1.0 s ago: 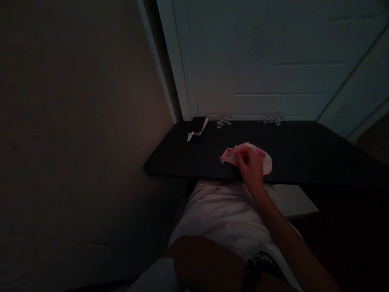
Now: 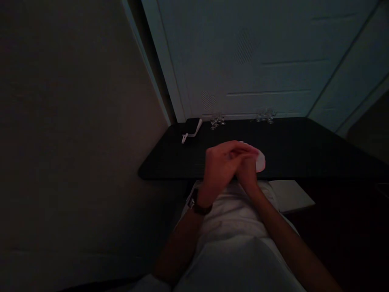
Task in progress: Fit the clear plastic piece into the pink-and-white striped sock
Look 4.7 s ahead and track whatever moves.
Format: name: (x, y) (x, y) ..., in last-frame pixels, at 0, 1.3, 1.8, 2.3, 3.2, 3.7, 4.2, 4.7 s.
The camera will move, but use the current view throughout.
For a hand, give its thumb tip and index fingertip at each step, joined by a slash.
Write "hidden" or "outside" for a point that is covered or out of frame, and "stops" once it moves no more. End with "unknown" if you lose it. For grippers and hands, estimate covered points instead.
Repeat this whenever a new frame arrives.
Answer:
left hand: (248, 156)/(250, 154) (222, 156)/(222, 153) (223, 159)/(222, 153) (222, 159)/(223, 152) (221, 159)/(222, 151) stops

